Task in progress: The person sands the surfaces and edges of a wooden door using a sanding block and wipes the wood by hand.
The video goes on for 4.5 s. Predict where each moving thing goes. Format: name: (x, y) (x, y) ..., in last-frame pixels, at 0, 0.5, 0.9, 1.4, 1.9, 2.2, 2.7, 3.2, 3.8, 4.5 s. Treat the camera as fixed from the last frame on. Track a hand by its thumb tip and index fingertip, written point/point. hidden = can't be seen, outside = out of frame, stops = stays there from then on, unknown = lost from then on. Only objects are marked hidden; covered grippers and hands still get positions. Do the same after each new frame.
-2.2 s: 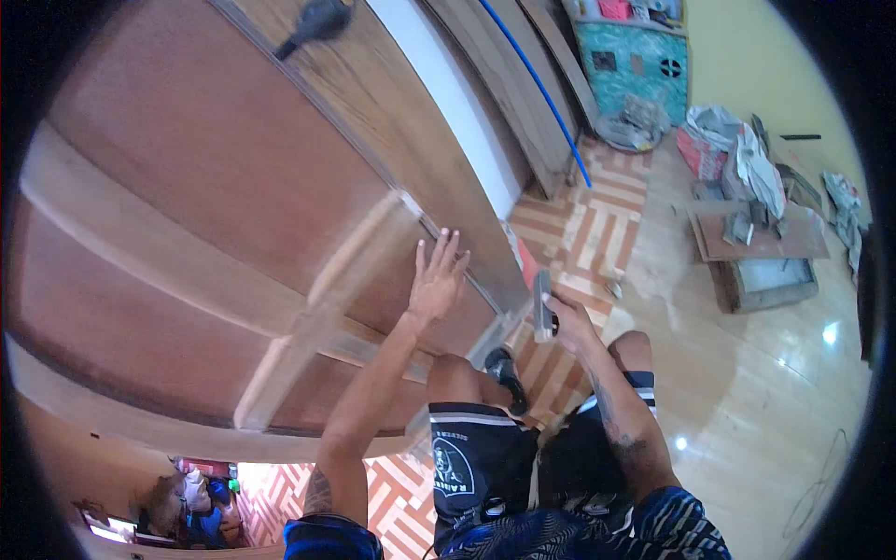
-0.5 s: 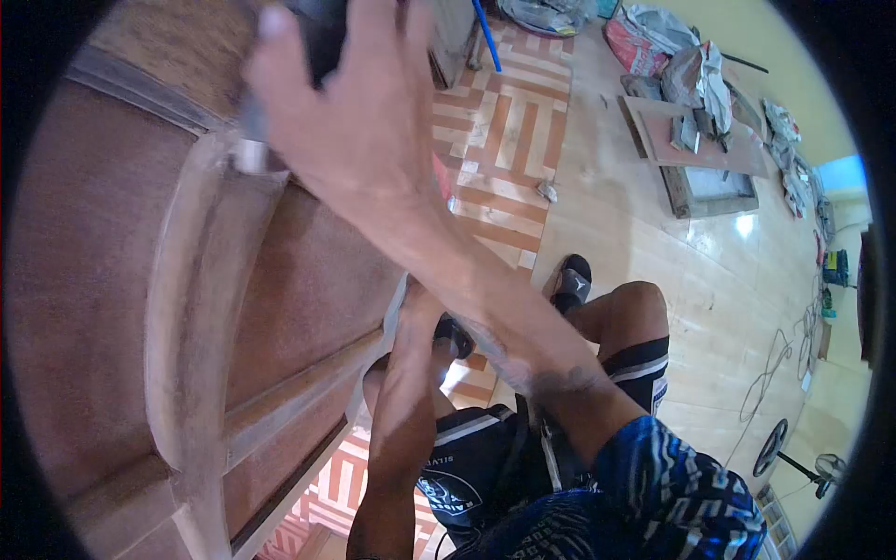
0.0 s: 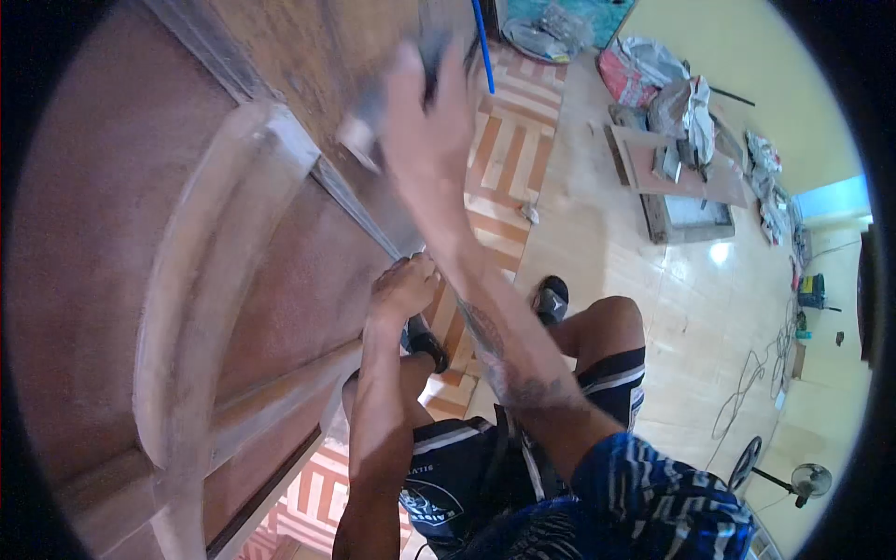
dark gray sanding block: (396, 98) (407, 114) (406, 52) (398, 46) (396, 48) (416, 87) (414, 84) (397, 71) (410, 134) (419, 177)
left hand: (436, 275)/(426, 261) (430, 269)/(419, 255) (421, 277)/(411, 262) (422, 274)/(411, 261) (422, 275)/(413, 261) (412, 280)/(405, 266) (409, 275)/(401, 258) (419, 271)/(412, 263) stops
right hand: (398, 58)/(430, 46) (385, 123)/(426, 71) (391, 44)/outside (391, 79)/(425, 24) (396, 90)/(403, 35) (410, 116)/(435, 60) (413, 114)/(413, 65) (401, 110)/(410, 54) (407, 76)/(418, 7) (407, 194)/(433, 158)

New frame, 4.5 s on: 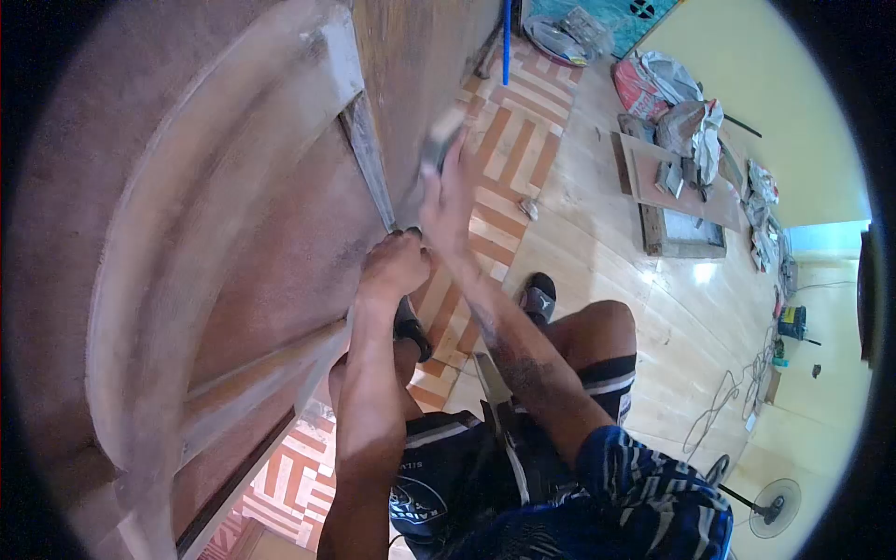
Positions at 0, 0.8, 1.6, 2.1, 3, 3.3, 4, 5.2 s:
dark gray sanding block: (440, 151) hidden (436, 169) (432, 175) (442, 138) hidden hidden (434, 171)
left hand: (425, 250)/(413, 245) (421, 257)/(413, 245) (419, 259)/(412, 242) (426, 259)/(420, 250) (413, 265)/(410, 259) (411, 257)/(406, 255) (421, 266)/(413, 254) (408, 255)/(410, 247)
right hand: (424, 167)/(458, 133) (462, 16)/outside (431, 181)/(453, 149) (428, 189)/(445, 159) (425, 160)/(456, 121) (480, 11)/outside (459, 84)/(484, 34) (426, 171)/(449, 141)

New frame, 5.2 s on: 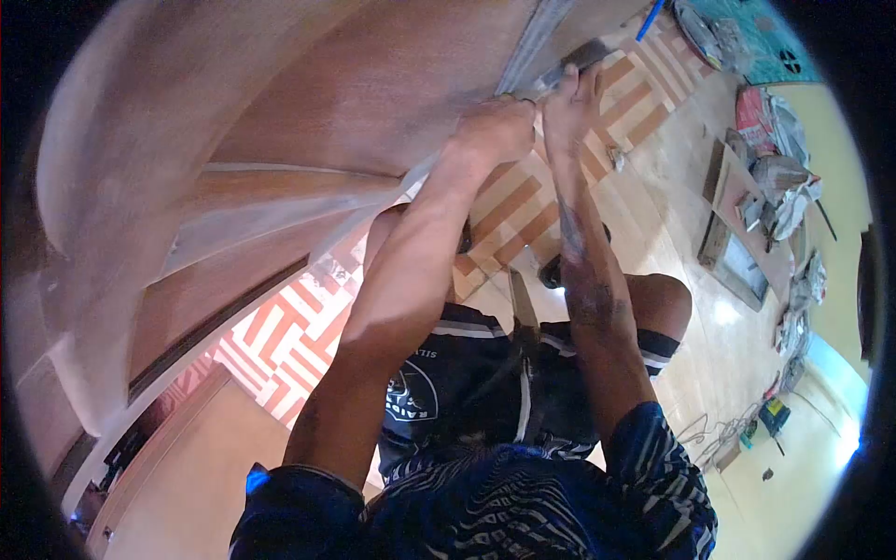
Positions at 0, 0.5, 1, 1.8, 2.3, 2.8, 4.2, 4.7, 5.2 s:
dark gray sanding block: (577, 64) (568, 61) (598, 44) (634, 17) outside (612, 17) (568, 60) (556, 73) (563, 62)
left hand: (516, 129)/(517, 124) (522, 139)/(520, 133) (519, 136)/(521, 129) (518, 141)/(516, 134) (501, 143)/(495, 138) (495, 142)/(491, 140) (486, 140)/(483, 136) (491, 133)/(490, 125) (501, 135)/(497, 134)
right hand: (571, 60)/(602, 47) (573, 57)/(609, 45) (592, 44)/(624, 34) unknown

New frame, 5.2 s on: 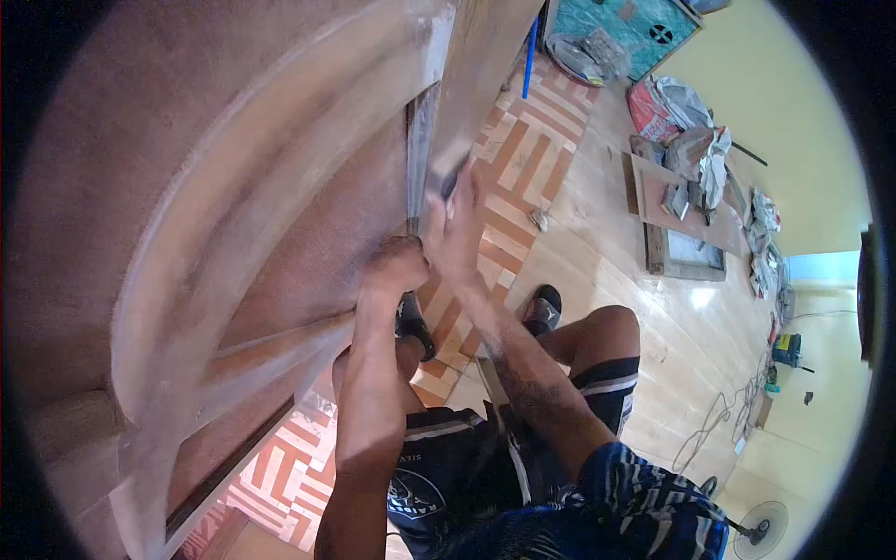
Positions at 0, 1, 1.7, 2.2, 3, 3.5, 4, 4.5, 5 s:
dark gray sanding block: (448, 176) (460, 142) (451, 176) (452, 185) (533, 17) (485, 170) (546, 229) (575, 222) outside
left hand: (420, 255)/(418, 254) (413, 262)/(411, 260) (410, 265)/(406, 266) (422, 270)/(419, 267) (440, 263)/(437, 264) (424, 248)/(427, 239) (542, 221)/(530, 202) (571, 201)/(558, 199) outside
right hand: (428, 196)/(466, 159) (443, 152)/(480, 113) (440, 197)/(468, 167) (451, 187)/(475, 165) (537, 18)/outside (501, 172)/(494, 153) (557, 237)/(546, 207) (586, 256)/(586, 217) (595, 264)/(591, 234)

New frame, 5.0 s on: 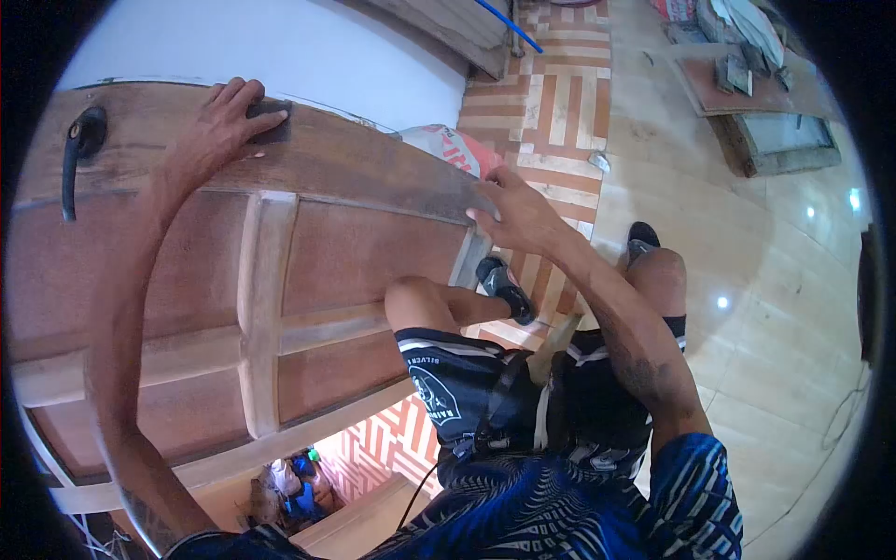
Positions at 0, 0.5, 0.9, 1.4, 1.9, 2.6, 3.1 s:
dark gray sanding block: (263, 122) (381, 143) (418, 148) (384, 143) (325, 141) (417, 155) (362, 126)
left hand: (255, 150)/(284, 111) (367, 162)/(380, 142) (408, 164)/(423, 150) (371, 164)/(391, 142) (313, 155)/(333, 131) (412, 166)/(421, 158) (346, 153)/(357, 123)
right hand: (475, 215)/(478, 188) (514, 201)/(521, 179) (510, 206)/(512, 182) (507, 208)/(505, 184) (497, 212)/(503, 195) (519, 216)/(518, 196) (495, 217)/(498, 202)

